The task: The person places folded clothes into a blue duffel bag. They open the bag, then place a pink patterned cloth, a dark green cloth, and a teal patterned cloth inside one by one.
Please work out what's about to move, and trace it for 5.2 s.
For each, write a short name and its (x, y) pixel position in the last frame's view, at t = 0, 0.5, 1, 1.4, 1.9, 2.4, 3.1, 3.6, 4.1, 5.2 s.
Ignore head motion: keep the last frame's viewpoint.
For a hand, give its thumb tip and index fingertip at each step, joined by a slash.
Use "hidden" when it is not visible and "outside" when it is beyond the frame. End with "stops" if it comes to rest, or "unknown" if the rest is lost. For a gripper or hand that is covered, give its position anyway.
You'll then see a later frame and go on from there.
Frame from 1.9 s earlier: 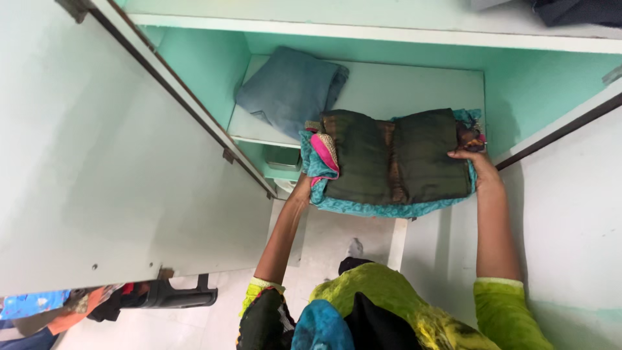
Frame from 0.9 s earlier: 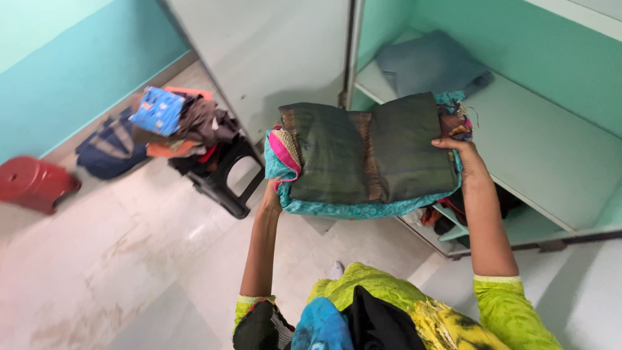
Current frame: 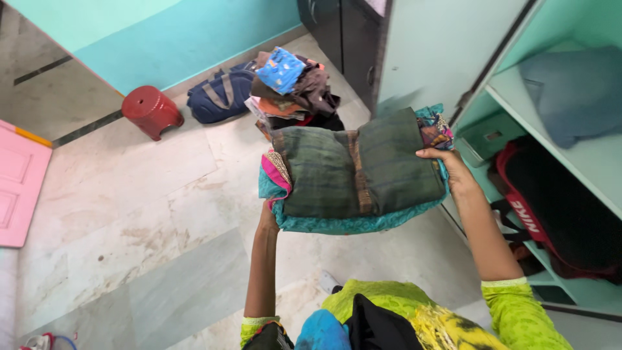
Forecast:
stack of folded dark green and teal clothes: (356, 171) (270, 139) (220, 128) (198, 98) (173, 62) (128, 31) (119, 7) outside outside outside
left hand: (276, 189)/(285, 183) (202, 171)/(212, 167) (162, 161)/(175, 157) (150, 137)/(161, 133) (130, 111)/(140, 105) (92, 72)/(106, 71) (89, 37)/(102, 36) (92, 9)/(101, 10) outside outside
right hand: (421, 153)/(419, 146) (322, 112)/(323, 106) (261, 101)/(266, 94) (231, 68)/(236, 60) (199, 22)/(204, 16) outside outside outside outside outside

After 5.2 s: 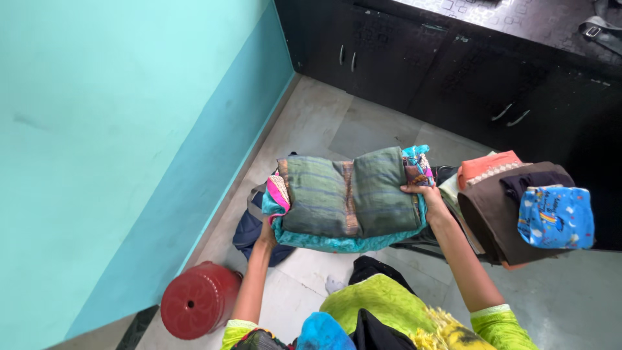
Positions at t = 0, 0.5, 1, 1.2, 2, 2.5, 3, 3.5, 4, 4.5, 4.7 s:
stack of folded dark green and teal clothes: (348, 199) (344, 156) (349, 147) (351, 150) (357, 156) (358, 155) (347, 158) stops
pile of folded clothes with pink patterned top: (360, 214) (360, 214) (360, 214) (360, 214) (360, 214) (360, 214) (360, 214) (360, 214) (359, 199) (364, 193) (364, 200)
left hand: (276, 200)/(289, 197) (283, 154)/(293, 153) (300, 143)/(309, 142) (310, 142)/(316, 142) (346, 170)/(345, 163) (341, 174)/(341, 164) (327, 194)/(333, 186) (336, 226)/(327, 212) (360, 224)/(345, 213) (310, 227)/(313, 221) (298, 228)/(300, 222)
right hand: (403, 189)/(405, 179) (389, 151)/(393, 146) (383, 149)/(386, 144) (382, 156)/(387, 152) (361, 169)/(368, 154) (365, 172)/(369, 157) (343, 170)/(339, 155) (332, 211)/(326, 187) (347, 223)/(337, 197) (340, 206)/(336, 199) (344, 219)/(336, 205)

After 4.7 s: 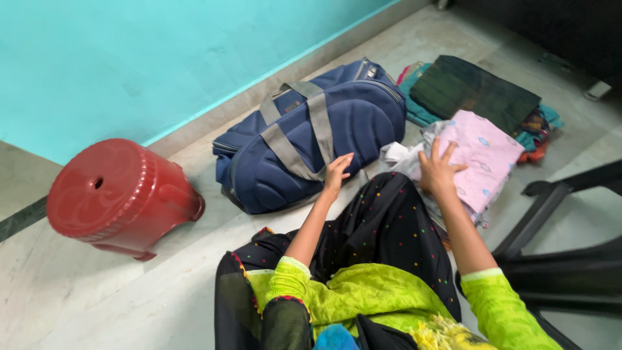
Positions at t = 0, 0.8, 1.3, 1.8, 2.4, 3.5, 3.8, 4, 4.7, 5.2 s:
blue duffel bag: (309, 135) (309, 135) (310, 132) (312, 132) (307, 142) (312, 153) (306, 155) (311, 151) (300, 146) (255, 141)
pile of folded clothes with pink patterned top: (468, 163) (462, 154) (448, 161) stops
left hand: (347, 160)/(352, 156) (267, 189)/(259, 175) (269, 154)/(249, 132) (278, 168)/(275, 159) (288, 214)/(290, 206) (271, 203)/(258, 192) (255, 205)/(255, 210) (254, 214)/(262, 217) (250, 208)/(230, 206) (284, 209)/(277, 211)
right hand: (422, 181)/(419, 152) (419, 162)/(442, 136) (421, 154)/(449, 130) (331, 155)/(328, 131) (311, 178)/(313, 173) (315, 154)/(316, 144) (348, 102)/(356, 90) (355, 127)/(368, 113) (323, 154)/(321, 141) (273, 126)/(253, 109)

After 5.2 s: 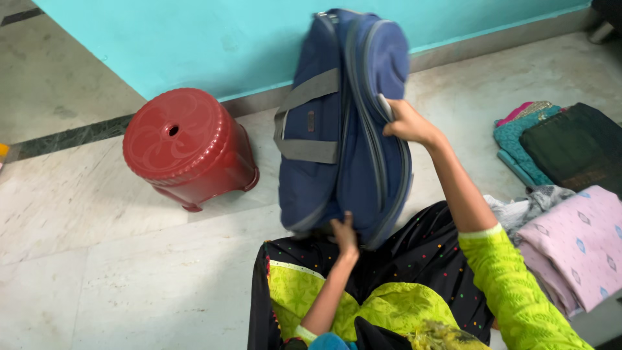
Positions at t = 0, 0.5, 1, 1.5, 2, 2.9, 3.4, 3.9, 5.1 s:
blue duffel bag: (343, 129) (347, 141) (336, 139) (341, 137) (353, 112) (383, 130) (404, 136) (403, 147) (402, 148)
left hand: (348, 211)/(338, 209) (341, 217)/(344, 217) (304, 201)/(293, 204) (371, 190)/(376, 184) (330, 168)/(313, 148) (359, 170)/(358, 165) (380, 182)/(381, 171) (358, 196)/(349, 184) (321, 205)/(312, 201)
right hand: (387, 132)/(373, 106) (370, 170)/(368, 130) (367, 184)/(351, 164) (373, 162)/(336, 151) (414, 73)/(421, 50) (456, 146)/(465, 142) (466, 140)/(479, 127) (412, 173)/(404, 168) (311, 200)/(313, 195)

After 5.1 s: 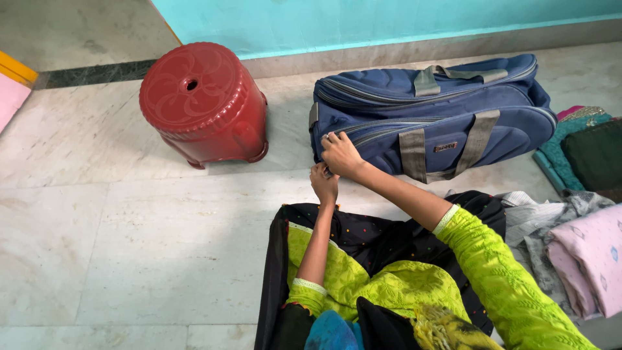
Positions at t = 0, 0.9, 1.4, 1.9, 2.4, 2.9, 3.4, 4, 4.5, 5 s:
blue duffel bag: (430, 119) (432, 113) (435, 115) (428, 114) (427, 116) (433, 120) (438, 118) (445, 110) stops
left hand: (338, 170)/(330, 165) (344, 162)/(330, 161) (345, 155)/(333, 145) (345, 156)/(336, 152) (339, 164)/(334, 158) (342, 164)/(335, 156) (350, 166)/(343, 156) (365, 147)/(365, 138) (365, 150)/(363, 141) (365, 160)/(357, 145)
right hand: (330, 161)/(332, 156) (369, 127)/(373, 126) (372, 141)/(375, 138) (355, 146)/(357, 141) (328, 152)/(329, 148) (334, 152)/(334, 150) (367, 145)/(370, 141) (379, 138)/(379, 133) (395, 137)/(396, 133) (428, 133)/(428, 128)

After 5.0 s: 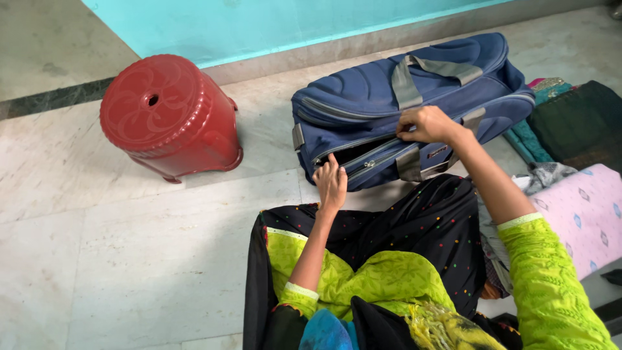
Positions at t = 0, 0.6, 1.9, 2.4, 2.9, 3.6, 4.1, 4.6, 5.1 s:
blue duffel bag: (410, 113) (402, 117) (379, 121) (381, 120) (381, 120) (381, 119) (384, 119) (382, 120) (377, 121)
left hand: (342, 169)/(332, 153) (360, 166)/(349, 161) (366, 152)/(354, 149) (364, 149)/(351, 148) (363, 150)/(351, 147) (361, 147)/(351, 148) (362, 146)/(352, 147) (359, 142)/(349, 147) (356, 137)/(344, 140)
right hand: (400, 137)/(400, 132) (395, 151)/(389, 145) (371, 151)/(379, 125) (374, 156)/(376, 141) (367, 145)/(365, 142) (419, 133)/(414, 131) (436, 127)/(432, 126) (456, 121)/(452, 122) (457, 115)/(460, 115)

